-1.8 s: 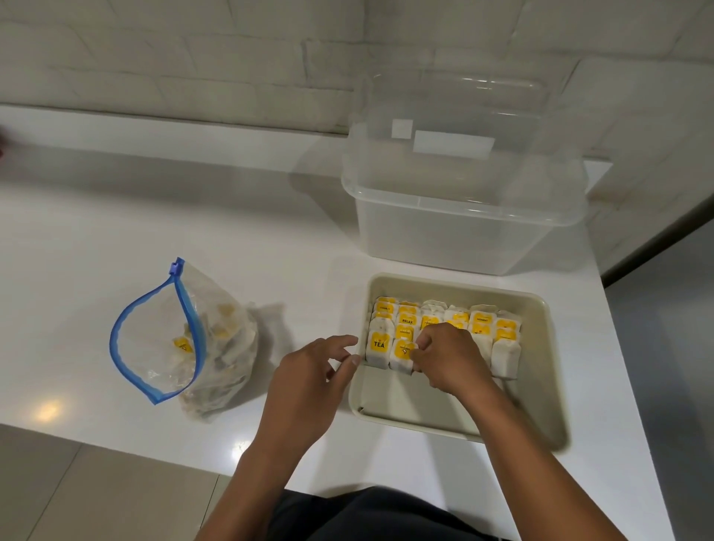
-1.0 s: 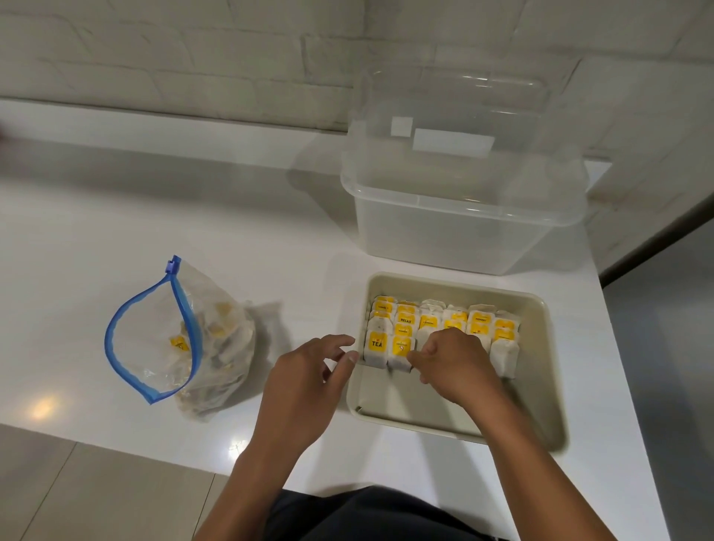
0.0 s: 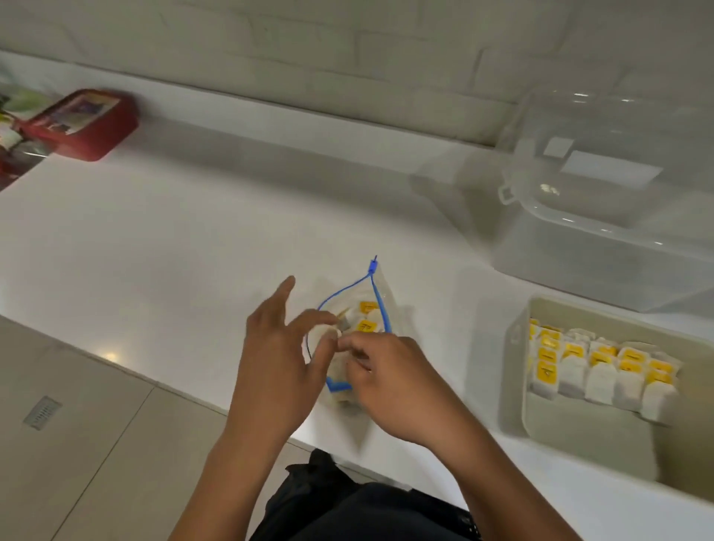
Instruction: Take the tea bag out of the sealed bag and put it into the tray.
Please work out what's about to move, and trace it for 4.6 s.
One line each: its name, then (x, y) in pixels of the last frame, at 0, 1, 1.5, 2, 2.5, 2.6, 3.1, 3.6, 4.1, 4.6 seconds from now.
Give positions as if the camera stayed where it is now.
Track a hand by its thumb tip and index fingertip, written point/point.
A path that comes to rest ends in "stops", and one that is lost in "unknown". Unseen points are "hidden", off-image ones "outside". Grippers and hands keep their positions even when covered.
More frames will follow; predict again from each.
clear zip bag with blue seal: (355, 329) (346, 339) (347, 333) (344, 341) (352, 346) (346, 342) (359, 342) stops
white tea bag with yellow tag: hidden hidden hidden hidden hidden hidden (340, 346) (349, 342) (356, 343) (503, 341)
white tea bag with yellow tag: hidden hidden hidden (307, 340) (307, 341) (306, 338) (307, 335) (316, 334) (332, 325) (428, 328)
left hand: (332, 336)/(337, 317) (315, 347)/(330, 327) (324, 340)/(334, 344) (303, 339)/(315, 335) (306, 336)/(300, 355) (306, 332)/(297, 352) (305, 329)/(301, 342) (319, 332)/(318, 344) (340, 329)/(341, 339) (429, 328)/(433, 334)
right hand: (347, 354)/(326, 341) (360, 328)/(358, 335) (320, 365)/(297, 346) (356, 346)/(349, 329) (357, 353)/(361, 346) (360, 343)/(358, 338) (366, 342)/(355, 342) (373, 339)/(365, 337) (344, 355)/(346, 332) (505, 341)/(499, 338)

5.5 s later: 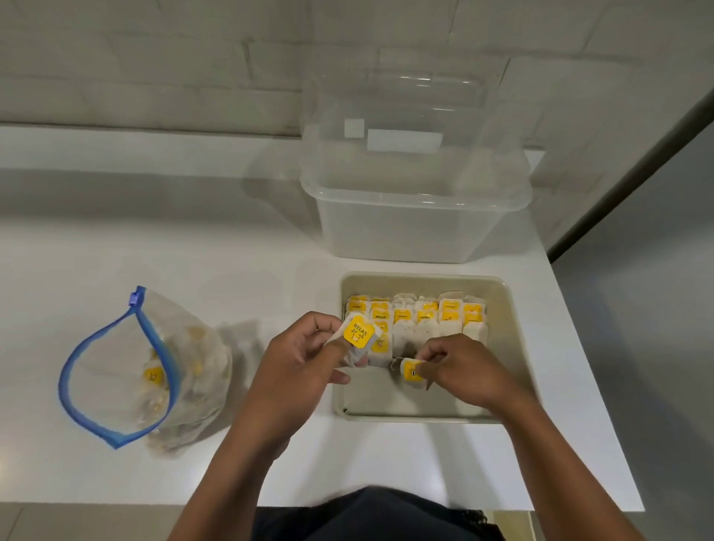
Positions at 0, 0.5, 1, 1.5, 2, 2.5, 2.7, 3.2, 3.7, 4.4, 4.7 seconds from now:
white tea bag with yellow tag: (412, 371) (406, 365) (404, 351) stops
white tea bag with yellow tag: (355, 336) (347, 324) (350, 326) (361, 328) (409, 343) (435, 359) (430, 359) (433, 368) (427, 349) stops
left hand: (350, 336)/(351, 338) (344, 325)/(347, 327) (348, 331)/(346, 331) (360, 330)/(355, 335) (404, 348)/(400, 339) (354, 331)/(365, 313) (359, 338)/(371, 319) (366, 340)/(376, 325) (366, 342)/(375, 328) (368, 343)/(378, 331) (359, 343)/(371, 332)
right hand: (414, 366)/(418, 373) (413, 355)/(413, 358) (411, 338)/(417, 345) (421, 320)/(436, 334) (423, 328)/(423, 333) (439, 346)/(441, 354) (432, 342)/(434, 349) (440, 359)/(438, 360) (434, 334)/(441, 338) (440, 349)/(441, 352) (418, 351)/(417, 355)

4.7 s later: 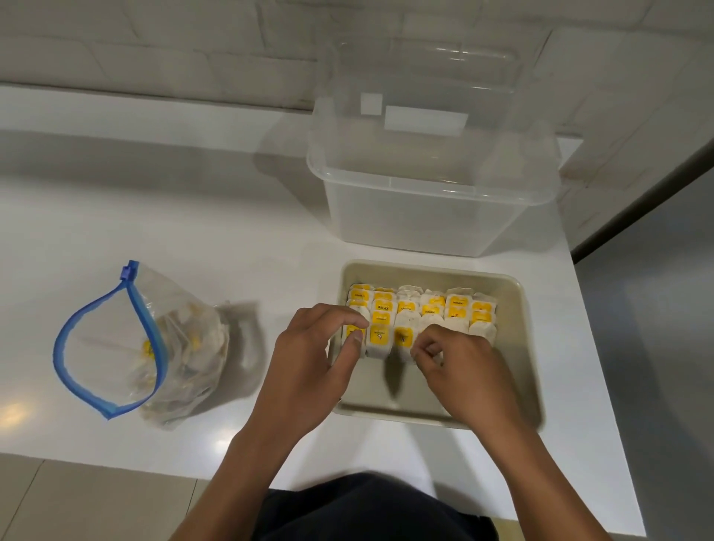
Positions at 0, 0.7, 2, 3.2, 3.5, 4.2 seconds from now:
clear zip bag with blue seal: (153, 346) (153, 346) (136, 365) (146, 370) (140, 364) (117, 356)
white tea bag with yellow tag: hidden hidden hidden (64, 392) (57, 384) (70, 362)
left hand: (354, 336)/(367, 326) (97, 373)/(104, 353) (59, 379)/(80, 338) (59, 395)/(55, 392) (52, 388)/(49, 385) (65, 366)/(58, 367)
right hand: (417, 347)/(416, 351) (107, 367)/(91, 371) (126, 349)/(132, 354) (144, 356)/(159, 329) (121, 334)/(138, 320) (97, 345)/(81, 339)

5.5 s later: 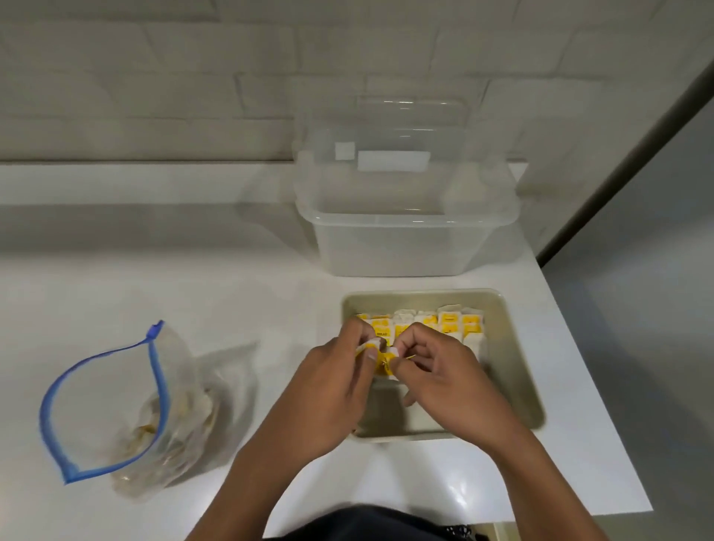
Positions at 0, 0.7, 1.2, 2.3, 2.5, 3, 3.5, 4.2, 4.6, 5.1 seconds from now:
white tea bag with yellow tag: (389, 361) (452, 396) (454, 373) (453, 357) stops
white tea bag with yellow tag: (369, 350) (381, 357) (382, 365) (438, 371) (470, 370) (481, 359) stops
left hand: (377, 347)/(375, 350) (383, 356)/(389, 355) (388, 367)/(392, 363) (441, 358)/(445, 358) (475, 359)/(471, 360) (475, 336)/(475, 340) (468, 343)/(471, 344) (476, 380)/(468, 379) (479, 373)/(476, 366) (304, 362)/(303, 346)
right hand: (395, 361)/(396, 363) (459, 380)/(450, 383) (463, 362)/(459, 359) (493, 309)/(488, 315) (512, 320)/(504, 324) (511, 319)/(504, 326) (510, 318)/(503, 324) (511, 317)/(503, 322) (504, 321)/(497, 325) (344, 344)/(339, 339)

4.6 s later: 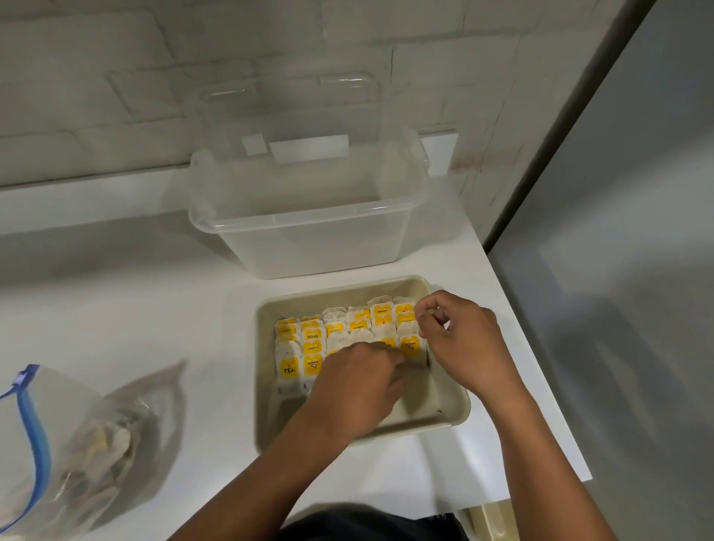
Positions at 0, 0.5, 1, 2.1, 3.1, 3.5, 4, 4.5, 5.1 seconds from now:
clear zip bag with blue seal: (61, 452) (61, 452) (61, 452) (49, 498) (36, 474) stops
left hand: (400, 369)/(402, 361) (176, 396)/(179, 378) outside outside outside outside outside outside outside
right hand: (422, 311)/(415, 317) (227, 368)/(224, 363) outside outside/(3, 500) outside outside outside outside outside

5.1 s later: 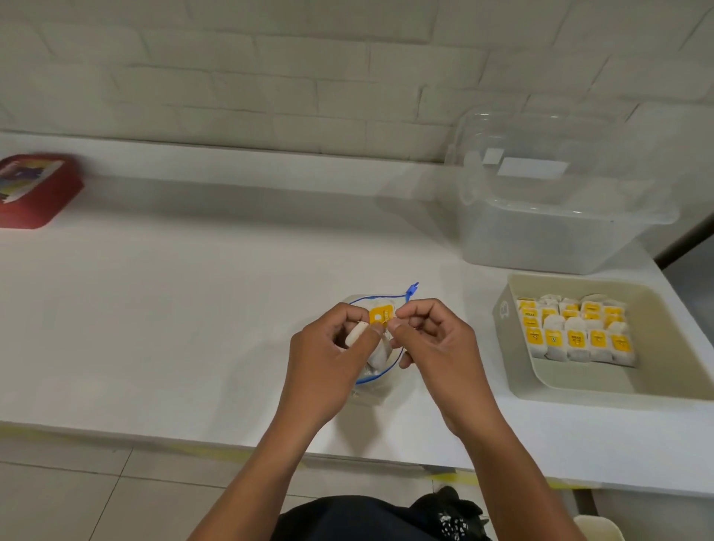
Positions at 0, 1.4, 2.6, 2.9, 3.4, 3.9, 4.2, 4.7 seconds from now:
white tea bag with yellow tag: (382, 318) (540, 366) (536, 342) stops
white tea bag with yellow tag: (364, 340) (532, 310) (539, 308) (572, 309) (597, 305) (555, 366) (543, 357) (542, 353)
left hand: (378, 323)/(377, 325) (528, 313)/(533, 293) (539, 311)/(534, 284) (561, 304)/(563, 282) (589, 295)/(581, 264) (529, 327)/(528, 306) (529, 329)/(531, 309) (533, 328)/(535, 311)
right hand: (393, 323)/(394, 317) (537, 357)/(535, 358) (544, 308)/(558, 320) (589, 311)/(593, 305) (582, 316)/(590, 304) (554, 360)/(556, 364) (541, 343)/(545, 345) (541, 337)/(547, 339)

